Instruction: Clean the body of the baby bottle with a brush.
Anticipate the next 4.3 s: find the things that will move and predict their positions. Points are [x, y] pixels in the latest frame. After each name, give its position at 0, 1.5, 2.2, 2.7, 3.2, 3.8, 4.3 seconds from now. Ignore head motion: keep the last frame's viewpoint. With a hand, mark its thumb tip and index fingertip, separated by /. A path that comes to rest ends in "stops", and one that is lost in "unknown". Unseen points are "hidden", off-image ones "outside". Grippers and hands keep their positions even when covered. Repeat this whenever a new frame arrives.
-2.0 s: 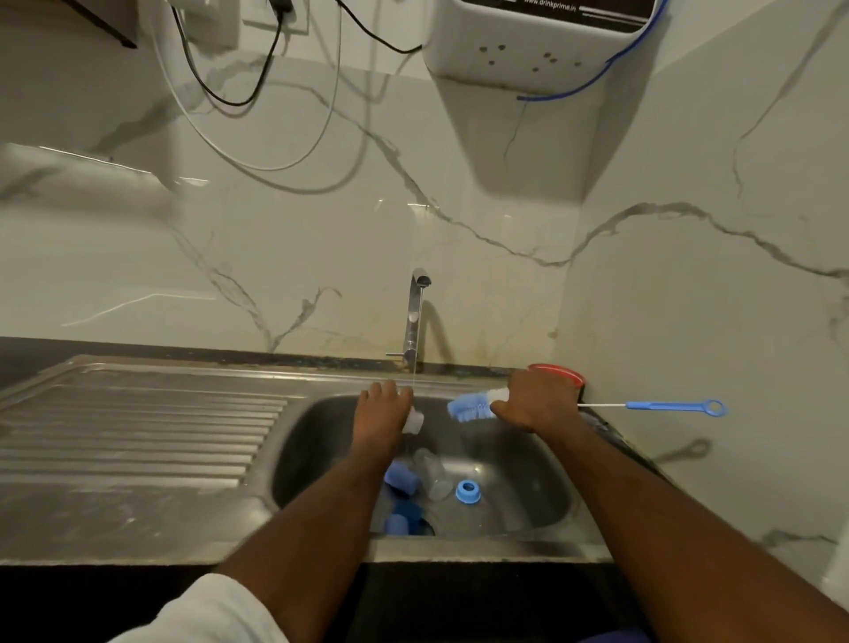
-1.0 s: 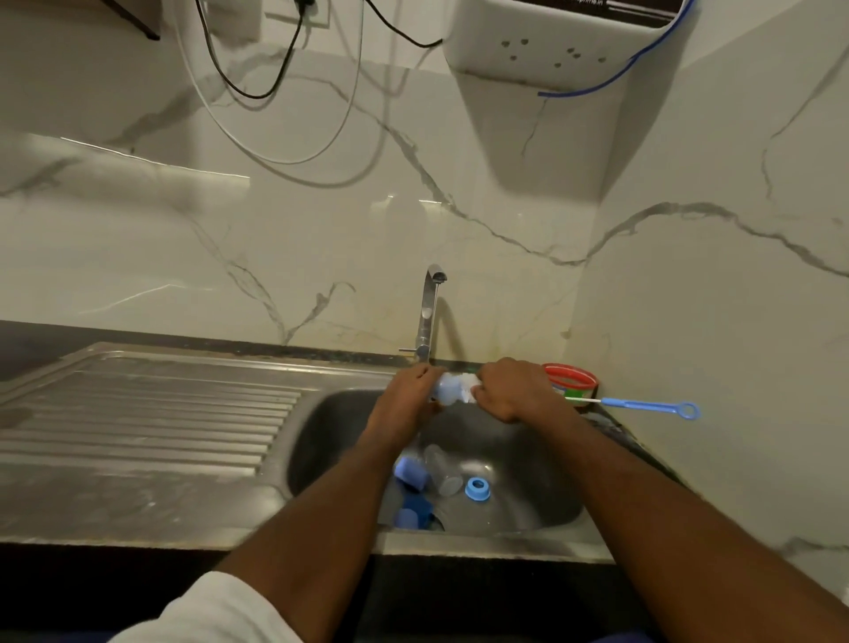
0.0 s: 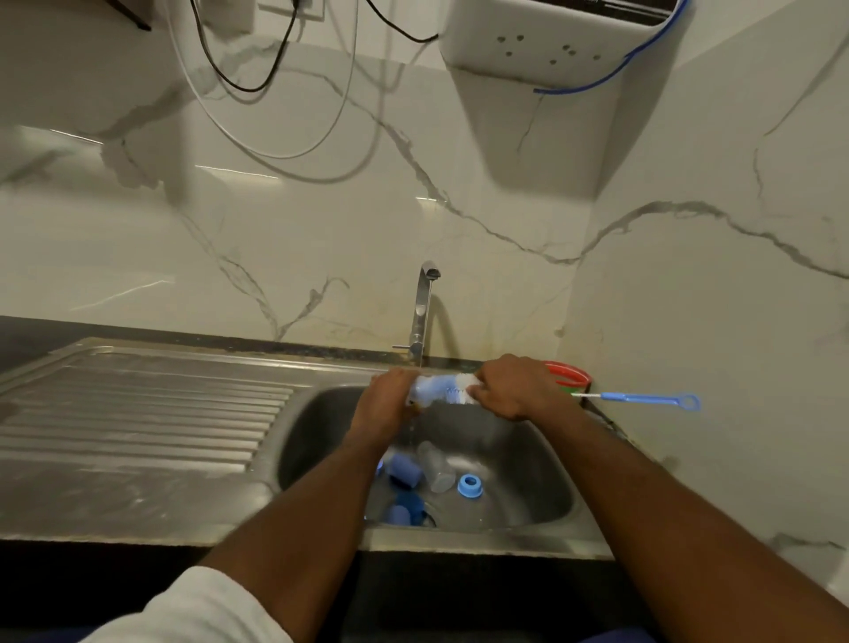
blue and white bottle brush: [455, 388] [420, 433] [435, 414] [434, 394] [425, 409] [430, 398] [424, 386]
clear baby bottle: [414, 392] [394, 452] [415, 412] [420, 397] [414, 413] [420, 401] [414, 390]
left hand: [429, 401]/[423, 371] [421, 411]/[423, 376] [439, 434]/[428, 378] [433, 415]/[429, 380] [431, 435]/[425, 415] [433, 416]/[427, 391] [420, 407]/[413, 371]
right hand: [469, 385]/[479, 379] [437, 423]/[442, 418] [450, 420]/[452, 417] [453, 402]/[453, 394] [454, 403]/[450, 396] [446, 395]/[445, 391] [443, 393]/[442, 386]

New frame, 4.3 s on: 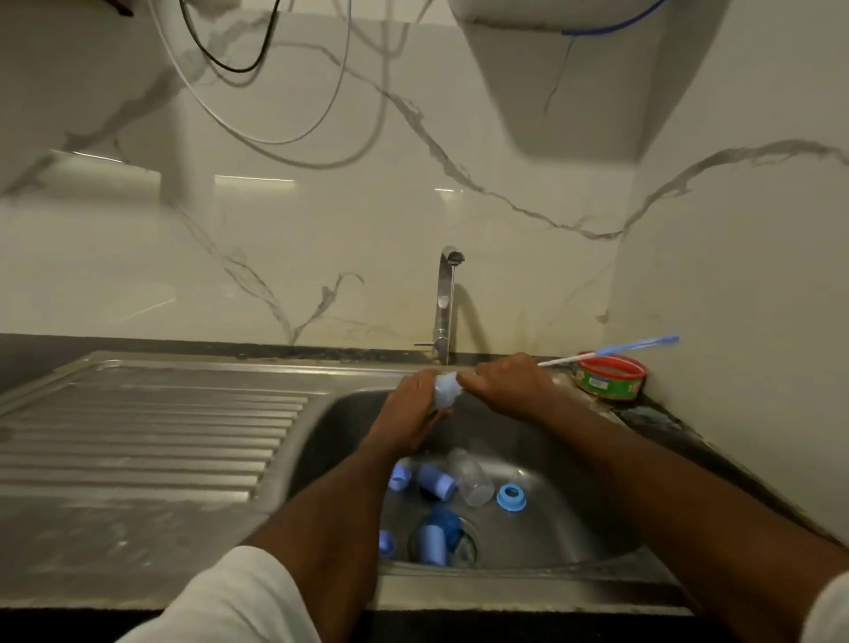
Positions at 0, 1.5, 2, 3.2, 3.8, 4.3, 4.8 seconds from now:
blue and white bottle brush: [452, 387] [475, 385] [496, 382] [518, 445] [511, 448] [495, 465] [495, 446]
clear baby bottle: [440, 392] [459, 388] [453, 386] [442, 409] [446, 412] [448, 416] [452, 395]
left hand: [449, 412]/[439, 371] [459, 405]/[450, 364] [445, 403]/[449, 361] [451, 419]/[432, 394] [459, 417]/[436, 400] [456, 424]/[437, 402] [465, 401]/[442, 385]
right hand: [474, 395]/[473, 386] [489, 394]/[490, 372] [527, 393]/[523, 376] [551, 455]/[546, 421] [542, 465]/[542, 442] [522, 480]/[527, 455] [524, 465]/[526, 442]

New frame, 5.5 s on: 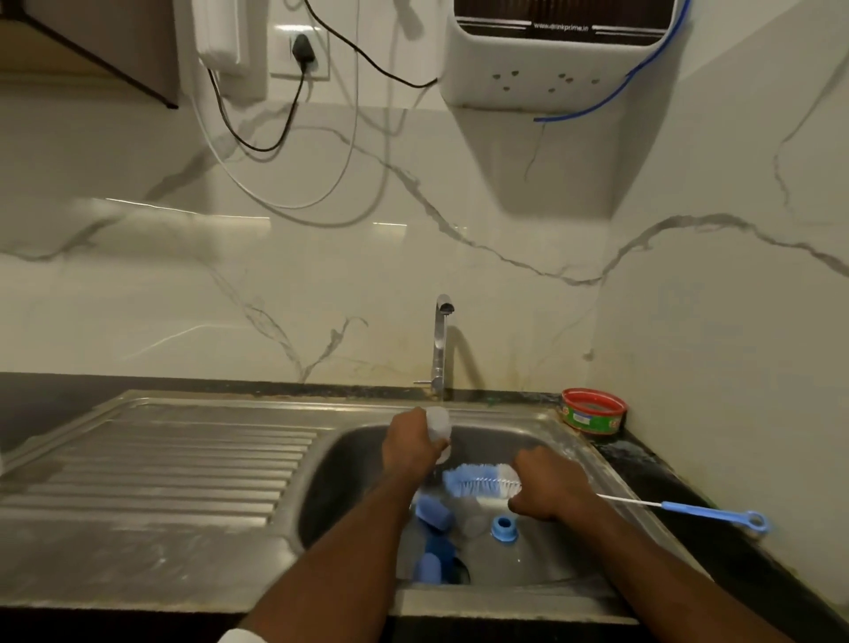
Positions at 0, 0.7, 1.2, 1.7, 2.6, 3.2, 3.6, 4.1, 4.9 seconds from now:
blue and white bottle brush: [488, 481] [463, 499] [482, 481] [480, 486] [484, 478] [491, 474] [494, 470] [494, 474] [492, 479]
clear baby bottle: [438, 432] [445, 435] [441, 429] [444, 428] [444, 405] [439, 419] [441, 423] [440, 430] [443, 430]
left hand: [446, 439]/[431, 423] [453, 437]/[435, 406] [450, 433]/[434, 410] [455, 437]/[438, 409] [454, 417]/[435, 395] [445, 430]/[427, 415] [456, 435]/[439, 401] [454, 449]/[438, 407] [452, 434]/[433, 429]
right hand: [509, 497]/[513, 468] [480, 512]/[487, 488] [500, 507]/[507, 479] [496, 511]/[503, 483] [498, 507]/[505, 473] [506, 502]/[515, 467] [508, 498]/[519, 462] [507, 500]/[519, 467] [504, 505]/[515, 476]

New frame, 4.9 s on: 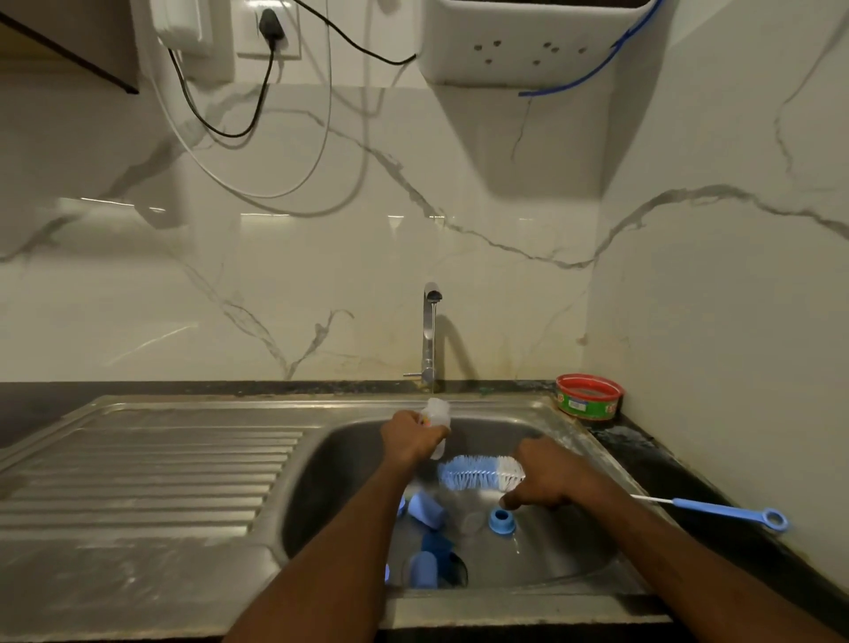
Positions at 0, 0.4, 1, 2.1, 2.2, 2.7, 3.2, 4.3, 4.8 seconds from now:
blue and white bottle brush: [488, 473] [488, 471] [487, 469] [488, 467] [488, 469] [489, 466] [494, 456] [489, 420] [481, 443]
clear baby bottle: [436, 424] [433, 409] [433, 411] [429, 435] [430, 418] [436, 421] [430, 435] [401, 402] [396, 460]
left hand: [446, 428]/[426, 423] [444, 420]/[421, 402] [446, 422]/[422, 406] [439, 437]/[420, 422] [439, 433]/[419, 421] [447, 426]/[424, 406] [447, 436]/[417, 407] [420, 413]/[391, 374] [413, 457]/[387, 423]
right hand: [502, 500]/[512, 468] [500, 496]/[512, 462] [500, 498]/[512, 460] [499, 495]/[513, 458] [499, 495]/[512, 457] [499, 492]/[515, 456] [504, 483]/[517, 447] [495, 427]/[502, 417] [488, 449]/[497, 438]

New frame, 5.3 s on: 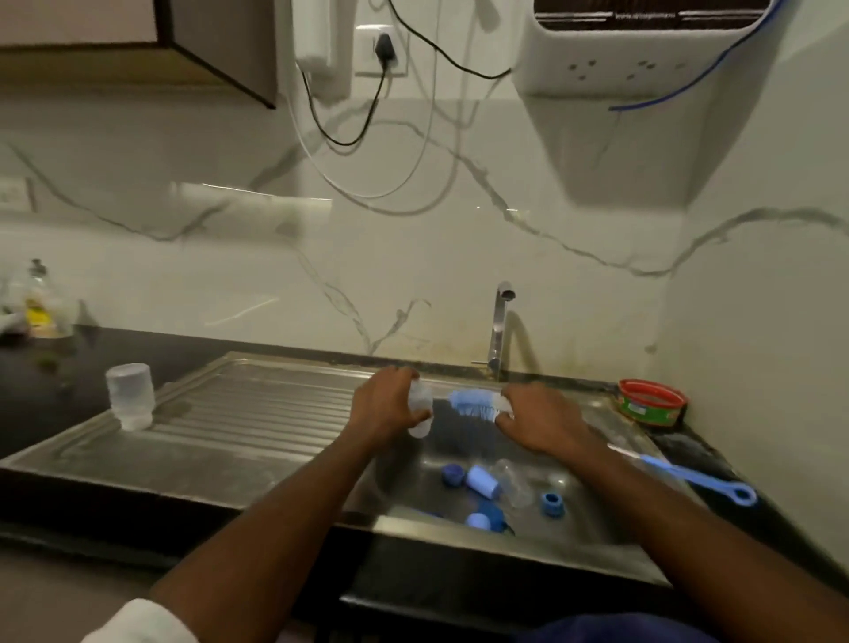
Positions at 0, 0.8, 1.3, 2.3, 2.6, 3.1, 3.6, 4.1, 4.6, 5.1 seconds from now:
blue and white bottle brush: [484, 404] [236, 375] [226, 387] [235, 385] [242, 378] [351, 351] [484, 395] [533, 435] [536, 400] [532, 380]
clear baby bottle: [419, 406] [178, 365] [181, 382] stops
clear baby bottle: [513, 484] [513, 484] [513, 484] [513, 484] [513, 484] [513, 484] [513, 484] [522, 489] [489, 417] [479, 395]
left hand: [435, 411]/[416, 376] [190, 361]/[163, 336] [190, 375]/[168, 352] [190, 373]/[159, 343] [193, 361]/[169, 339] [308, 368]/[296, 346] [442, 444]/[439, 425] [502, 495]/[530, 471] [497, 402]/[486, 405] [492, 412]/[477, 390]
right hand: [494, 413]/[500, 406] [267, 388]/[261, 382] [254, 400]/[251, 385] [257, 399]/[259, 384] [262, 395]/[266, 381] [373, 366]/[372, 355] [493, 401]/[501, 396] [542, 440]/[551, 429] [553, 408]/[556, 409] [555, 394]/[556, 382]

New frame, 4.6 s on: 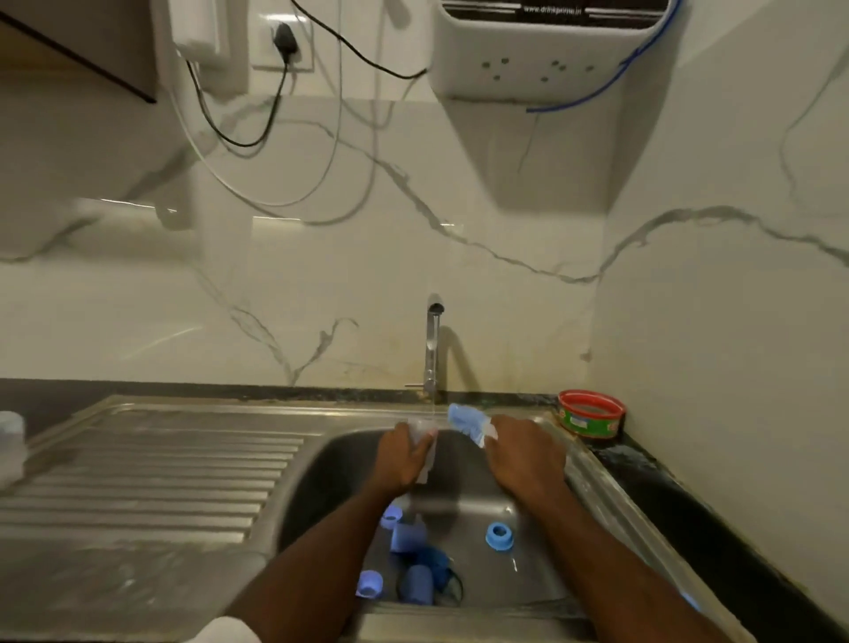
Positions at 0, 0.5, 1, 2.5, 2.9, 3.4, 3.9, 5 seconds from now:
blue and white bottle brush: [474, 424] [467, 402] [447, 411] [444, 424] [443, 405] [437, 404] [444, 393] [442, 405]
clear baby bottle: [422, 451] [409, 425] [415, 425] [410, 429] [411, 418] [411, 426] [425, 424] [410, 419]
left hand: [433, 430]/[422, 434] [428, 441]/[411, 417] [433, 435]/[416, 411] [424, 437]/[416, 423] [430, 422]/[414, 411] [423, 425]/[411, 416] [443, 429]/[437, 407] [423, 426]/[412, 417]
right hand: [493, 432]/[496, 432] [494, 417]/[494, 403] [466, 449]/[457, 411] [474, 458]/[456, 428] [473, 435]/[466, 416] [468, 427]/[459, 412] [483, 423]/[469, 403] [462, 438]/[459, 421]

